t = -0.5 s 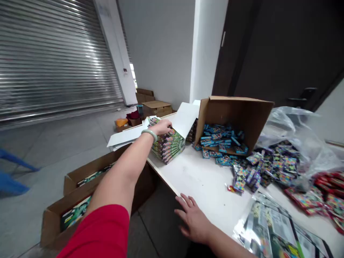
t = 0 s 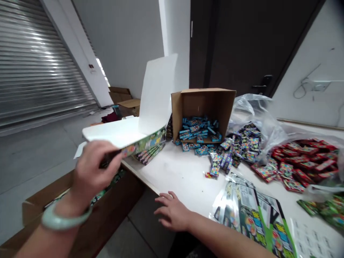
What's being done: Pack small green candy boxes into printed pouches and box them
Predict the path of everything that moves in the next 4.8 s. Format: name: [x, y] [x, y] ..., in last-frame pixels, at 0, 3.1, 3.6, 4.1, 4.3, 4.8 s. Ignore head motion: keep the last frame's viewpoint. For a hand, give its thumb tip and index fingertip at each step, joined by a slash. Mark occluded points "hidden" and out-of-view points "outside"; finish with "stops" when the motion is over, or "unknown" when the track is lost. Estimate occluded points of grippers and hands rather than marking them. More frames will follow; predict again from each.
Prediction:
green printed display box with white interior: [139, 133] [166, 145] stops
first handful of blue candy boxes: hidden [208, 133] [249, 152] [244, 149] [242, 150] [241, 163]
second handful of blue candy boxes: hidden hidden hidden hidden [200, 137] [234, 149]
left hand: [122, 154]/[121, 149] [210, 125]/[208, 125] [241, 147]/[239, 144] unknown
right hand: [159, 225]/[154, 215] [212, 138]/[211, 128] [250, 158]/[244, 148] [248, 157]/[243, 149] [245, 157]/[241, 150] [245, 165]/[243, 155]

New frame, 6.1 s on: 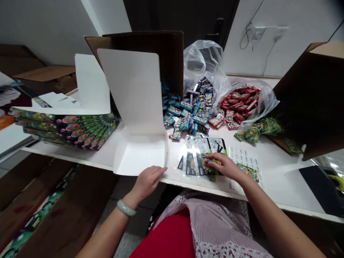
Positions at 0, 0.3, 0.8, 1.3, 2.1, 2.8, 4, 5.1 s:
green printed display box with white interior: [140, 133] [137, 125] stops
printed plastic pouch: [198, 158] [201, 157] [207, 162] [221, 156] [207, 157] [208, 169] [225, 188] [221, 187]
left hand: [159, 173]/[168, 168] [155, 168]/[162, 161] [202, 157]/[197, 146] [209, 145]/[211, 147] [202, 149]/[203, 148] [201, 161]/[199, 153] [218, 167]/[215, 165] [211, 172]/[211, 169]
right hand: [210, 162]/[205, 159] [201, 150]/[199, 139] [200, 151]/[200, 140] [222, 145]/[220, 144] [207, 163]/[205, 156] [210, 181]/[209, 177] [231, 172]/[234, 173] [229, 175]/[226, 171]

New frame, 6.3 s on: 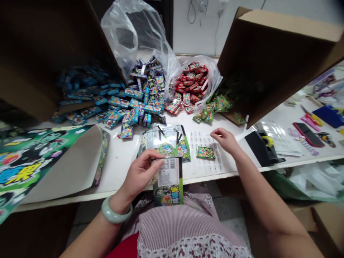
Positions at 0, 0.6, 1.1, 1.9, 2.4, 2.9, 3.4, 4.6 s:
printed plastic pouch: [168, 181] [154, 190] [159, 189] [150, 160] [138, 164] [138, 164] [153, 160] [157, 167]
small green candy box: hidden hidden hidden [212, 117] [173, 156] [173, 158] [184, 156] [181, 157]
left hand: [162, 160]/[162, 159] [166, 164]/[163, 163] [164, 166]/[167, 157] [134, 159]/[126, 153] [163, 153]/[169, 156] [168, 164]/[165, 153] [153, 174]/[155, 145] [157, 186]/[160, 151]
right hand: [209, 135]/[209, 137] [164, 159]/[170, 158] [164, 158]/[165, 160] [209, 120]/[210, 122] [184, 155]/[176, 150] [173, 176]/[171, 147] [186, 170]/[181, 146] [184, 170]/[170, 151]

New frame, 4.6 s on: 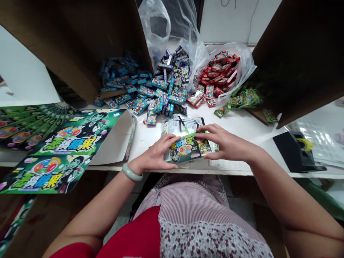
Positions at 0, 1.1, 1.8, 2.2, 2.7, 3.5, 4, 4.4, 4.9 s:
printed plastic pouch: [183, 150] [166, 131] [168, 137] [170, 137] [174, 143] [160, 131] [165, 135] [169, 139] [169, 137]
small red candy box: hidden [207, 91] [197, 126] [199, 126] [193, 141] hidden hidden hidden hidden
small purple candy box: hidden hidden hidden hidden hidden [179, 107] [196, 121] [189, 134] [186, 128]
left hand: [178, 168]/[183, 138] [164, 146]/[165, 124] [167, 151]/[166, 128] [169, 153]/[168, 127] [170, 161]/[174, 136] [162, 148]/[158, 124] [167, 151]/[164, 127] [168, 156]/[168, 130] [169, 155]/[167, 129]
right hand: [205, 158]/[193, 138] [210, 103]/[211, 98] [198, 132]/[200, 122] [199, 136]/[193, 116] [196, 154]/[186, 132] [181, 107]/[184, 105] [199, 126]/[202, 110] [196, 140]/[193, 128] [192, 131]/[194, 127]

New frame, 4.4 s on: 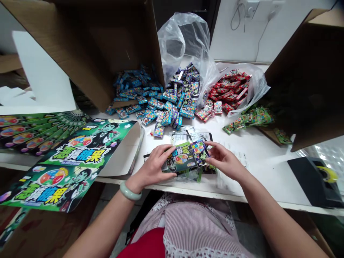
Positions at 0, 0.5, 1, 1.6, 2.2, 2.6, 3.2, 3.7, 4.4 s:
printed plastic pouch: [179, 158] [179, 156] [180, 160] [168, 154] [172, 154] [182, 159] [182, 156] [191, 184] [185, 191]
small purple candy box: [199, 153] [196, 146] [194, 153] hidden hidden hidden hidden hidden hidden
small blue candy box: hidden hidden hidden [183, 112] [202, 139] [201, 150] [199, 149] hidden hidden
left hand: [175, 174]/[177, 147] [176, 173]/[176, 146] [176, 174]/[178, 148] [167, 166]/[166, 142] [169, 170]/[169, 145] [177, 174]/[179, 149] [179, 172]/[179, 146] [190, 173]/[187, 156] [178, 180]/[175, 159]
right hand: [206, 160]/[202, 146] [203, 150]/[204, 145] [195, 157]/[193, 152] [186, 117]/[184, 111] [205, 145]/[208, 127] [203, 156]/[205, 138] [198, 153]/[196, 144] [203, 170]/[199, 156] [200, 177]/[206, 166]

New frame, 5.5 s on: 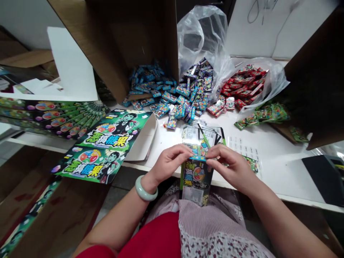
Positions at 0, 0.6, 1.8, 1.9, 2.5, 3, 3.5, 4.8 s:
green printed display box with white interior: [113, 140] [113, 140] [113, 140] [113, 140] [113, 140] [113, 144] [124, 116] [131, 112]
printed plastic pouch: [196, 179] [197, 180] [201, 175] [201, 175] [196, 174] [142, 181] [133, 133] [134, 126]
left hand: [191, 157]/[193, 159] [193, 162]/[195, 157] [203, 153]/[202, 152] [202, 152]/[201, 153] [189, 163]/[188, 154] [116, 211]/[130, 193] [135, 138]/[142, 132] [118, 103]/[118, 110]
right hand: [207, 162]/[207, 162] [210, 165]/[208, 166] [217, 150]/[219, 151] [207, 149]/[210, 150] [198, 143]/[196, 146] [144, 117]/[137, 115] [140, 107]/[143, 113] [146, 101]/[148, 102]

